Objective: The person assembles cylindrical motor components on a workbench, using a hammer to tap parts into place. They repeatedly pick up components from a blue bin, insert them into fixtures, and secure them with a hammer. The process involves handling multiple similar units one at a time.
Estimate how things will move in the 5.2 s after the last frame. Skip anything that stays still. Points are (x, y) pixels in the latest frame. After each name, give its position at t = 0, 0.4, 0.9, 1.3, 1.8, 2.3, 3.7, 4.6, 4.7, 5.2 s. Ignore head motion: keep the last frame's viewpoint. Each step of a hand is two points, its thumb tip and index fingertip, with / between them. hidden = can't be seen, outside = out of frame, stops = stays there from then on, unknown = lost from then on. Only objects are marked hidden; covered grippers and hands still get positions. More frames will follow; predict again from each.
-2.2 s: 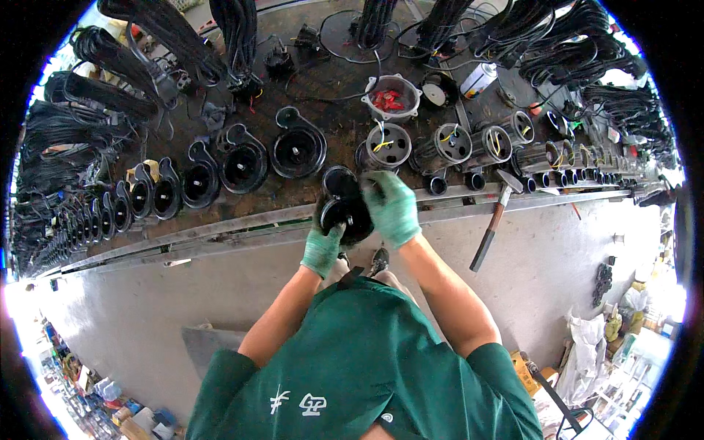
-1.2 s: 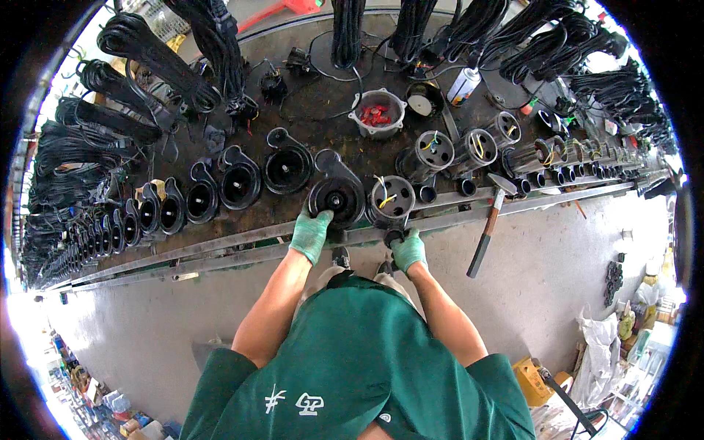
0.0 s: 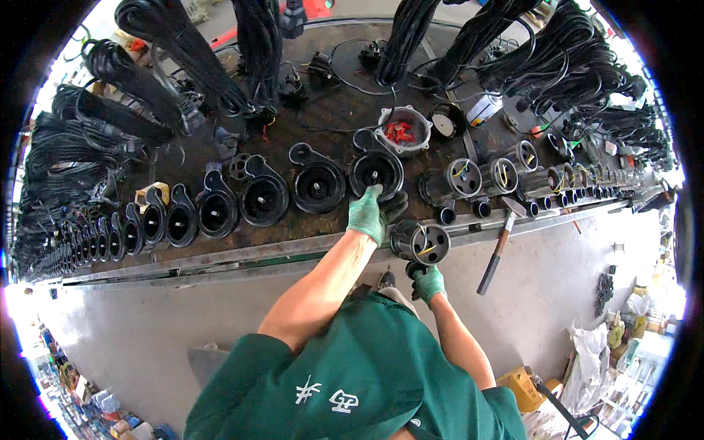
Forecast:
hammer: (502, 242) (502, 242) (502, 242) (512, 245) (481, 274) (470, 275) (522, 270) (538, 221) stops
steel pump motor with black base: (420, 242) (415, 239) (420, 243) (425, 243) (427, 243) (424, 242) (417, 239) (409, 239) (412, 240) (410, 219)
left hand: (380, 184)/(382, 182) (372, 181)/(378, 182) (419, 245)/(402, 216) (409, 232)/(410, 216) (414, 230)/(418, 215) (411, 231)/(418, 219) (395, 228)/(393, 226) (379, 229)/(375, 220) (393, 243)/(380, 223) (422, 240)/(399, 202)
right hand: (414, 271)/(418, 266) (413, 267)/(416, 265) (496, 244)/(509, 237) (500, 249)/(502, 249) (474, 291)/(478, 281) (467, 292)/(474, 282) (506, 269)/(507, 271) (522, 225)/(527, 221) (476, 249)/(473, 241) (412, 259)/(407, 262)

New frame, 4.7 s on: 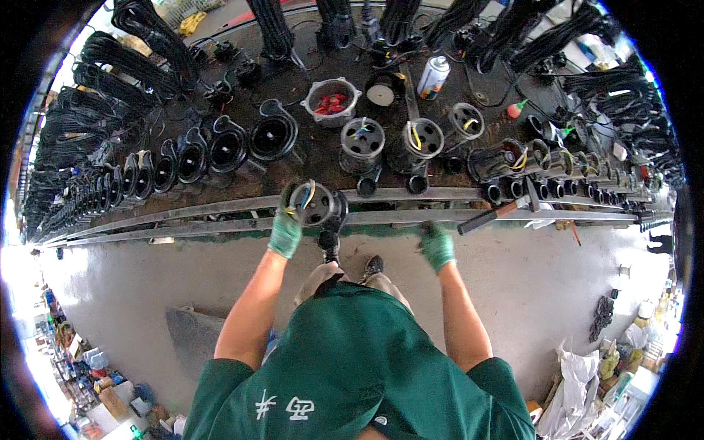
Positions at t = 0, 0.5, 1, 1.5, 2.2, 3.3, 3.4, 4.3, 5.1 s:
hammer: (503, 210) (503, 210) (503, 210) (503, 210) (503, 210) (503, 210) (503, 210) (506, 215) (452, 255)
steel pump motor with black base: (317, 206) (326, 187) (320, 195) (316, 174) (318, 161) (331, 129) stops
steel pump motor with black base: (361, 145) (361, 145) (361, 145) (361, 145) (381, 177) (381, 221) (380, 221) (374, 204) (367, 207)
left hand: (303, 209)/(294, 188) (338, 209)/(322, 171) (328, 192)/(328, 188) (315, 186)/(315, 174) (316, 172)/(318, 165) (335, 140)/(341, 141) (335, 141)/(341, 142) (362, 211)/(362, 175) (371, 185)/(377, 180)
right hand: (421, 234)/(421, 225) (335, 231)/(334, 235) (338, 228)/(345, 230) (345, 174)/(352, 167) (378, 216)/(394, 215) (375, 246)/(380, 249) (373, 248)/(378, 250) (485, 214)/(483, 218) (445, 266)/(446, 260)

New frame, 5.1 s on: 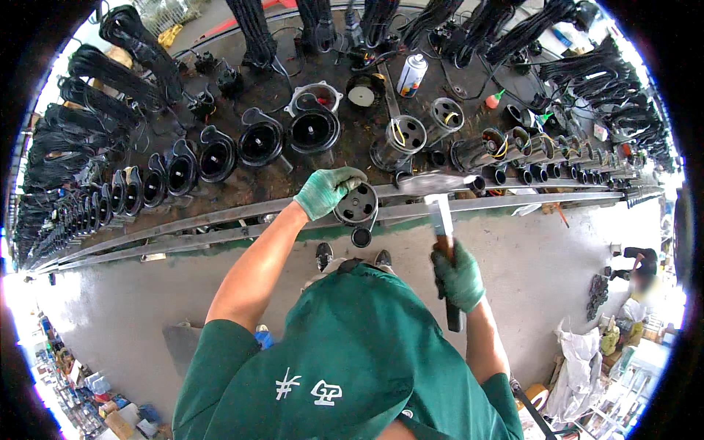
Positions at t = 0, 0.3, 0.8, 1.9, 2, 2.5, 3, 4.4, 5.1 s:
hammer: (444, 242) (394, 245) (397, 245) (383, 237) (384, 235) (475, 238) (499, 207) (489, 189) (489, 189)
steel pump motor with black base: (399, 142) (399, 142) (399, 142) (399, 142) (399, 142) (399, 142) (399, 142) (426, 197) (415, 177)
left hand: (358, 183)/(364, 178) (360, 182)/(366, 175) (361, 181)/(366, 173) (360, 185)/(366, 176) (358, 185)/(366, 175) (347, 182)/(351, 173) (336, 187)/(330, 166) (365, 232)/(345, 203) (370, 208)/(351, 173)
right hand: (438, 255)/(437, 250) (402, 264)/(412, 252) (401, 255)/(415, 250) (398, 256)/(409, 249) (395, 254)/(407, 246) (461, 242)/(463, 246) (488, 203)/(496, 206) (417, 232)/(428, 224) (363, 235)/(359, 230)

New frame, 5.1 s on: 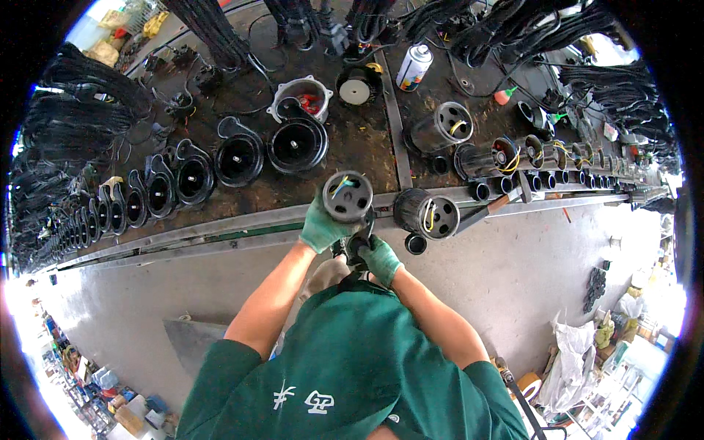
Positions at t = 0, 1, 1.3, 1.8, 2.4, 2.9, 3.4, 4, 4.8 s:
hammer: (494, 206) (494, 206) (494, 206) (494, 206) (494, 206) (494, 206) (494, 206) (491, 201) (484, 271)
steel pump motor with black base: (349, 203) (355, 188) (357, 201) (354, 198) (355, 130) (361, 138) stops
steel pump motor with black base: (427, 214) (427, 214) (427, 214) (427, 214) (427, 214) (427, 214) (427, 214) (448, 224) (441, 222)
left hand: (364, 225)/(344, 183) (365, 184)/(374, 188) (371, 208)/(360, 189) (368, 205)/(354, 180) (373, 155)/(365, 143) (357, 151)/(368, 140) (366, 149)/(360, 139) (427, 248)/(421, 186) (434, 244)/(440, 191)
right hand: (357, 247)/(354, 240) (372, 208)/(387, 194) (363, 258)/(378, 229) (363, 257)/(376, 229) (355, 134)/(361, 130) (359, 168)/(362, 156) (464, 233)/(458, 229) (475, 198)/(486, 202) (468, 276)/(475, 274)

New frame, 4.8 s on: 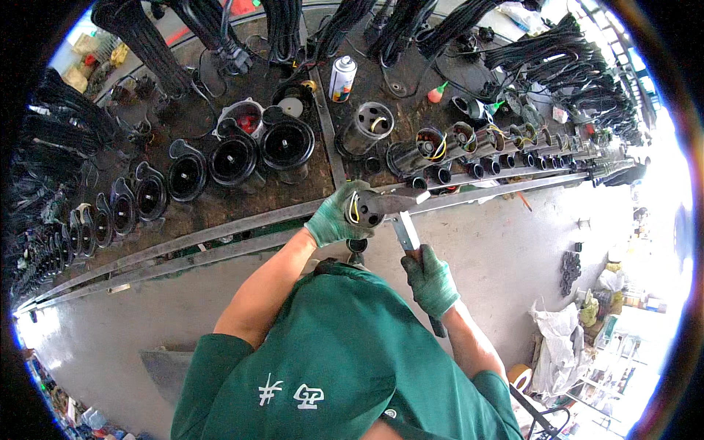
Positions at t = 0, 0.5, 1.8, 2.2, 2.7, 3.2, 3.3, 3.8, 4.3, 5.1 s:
hammer: (414, 251) (406, 243) (395, 242) (463, 244) (489, 198) (489, 192) stops
steel pump motor with black base: (363, 210) (360, 208) (361, 210) (363, 213) (370, 210) (369, 212) (371, 208) (347, 167) (350, 199) (339, 162)
left hand: (370, 238)/(369, 186) (372, 240)/(370, 190) (366, 237)/(364, 189) (361, 240)/(354, 189) (352, 242)/(342, 185) (346, 221)/(354, 195) (358, 220)/(359, 194) (353, 171)/(335, 151) (332, 178)/(346, 186) (334, 176)/(332, 166)
right hand: (406, 262)/(414, 260) (404, 260)/(414, 257) (394, 258)/(405, 252) (449, 244)/(451, 245) (480, 190)/(489, 188) (416, 220)/(415, 213) (379, 238)/(377, 229) (358, 207)/(354, 205) (369, 217)/(378, 190) (366, 184)/(370, 174)

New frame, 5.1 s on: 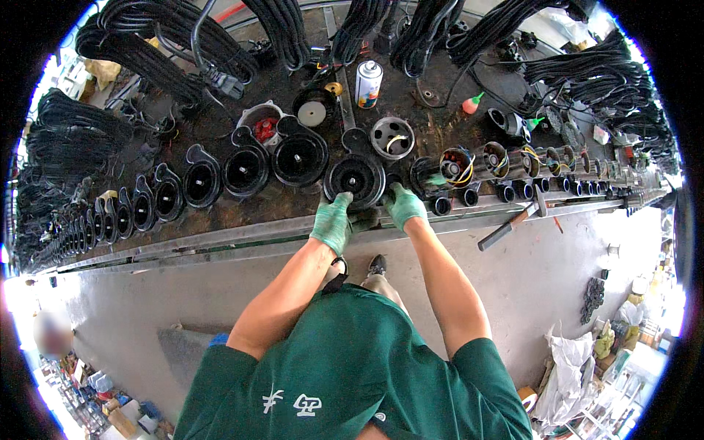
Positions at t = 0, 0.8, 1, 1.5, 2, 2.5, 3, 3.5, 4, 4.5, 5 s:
hammer: (517, 221) (517, 221) (517, 221) (517, 221) (517, 221) (512, 219) (536, 239) (469, 267) (452, 262) (450, 264) (457, 258)
steel pump motor with black base: (354, 181) (337, 203) (348, 193) (357, 149) stops
steel pump motor with black base: (391, 143) (404, 194) (400, 208) (400, 222) stops
left hand: (352, 192)/(351, 179) (329, 216)/(336, 204) (343, 204)/(348, 192) (356, 157)/(362, 158) (346, 174)/(347, 172) (407, 239)/(405, 214) (396, 249)/(395, 242) (403, 246)/(405, 241) (406, 245)/(406, 234) (405, 239)/(407, 232) (406, 246)/(403, 236)
right hand: (389, 198)/(395, 187) (393, 245)/(403, 238) (395, 253)/(404, 246) (395, 259)/(403, 251) (408, 275)/(411, 254) (500, 222)/(497, 227) (520, 244)/(519, 244) (460, 275)/(464, 271) (452, 275)/(462, 270) (450, 273)/(460, 266) (455, 268)/(464, 260)

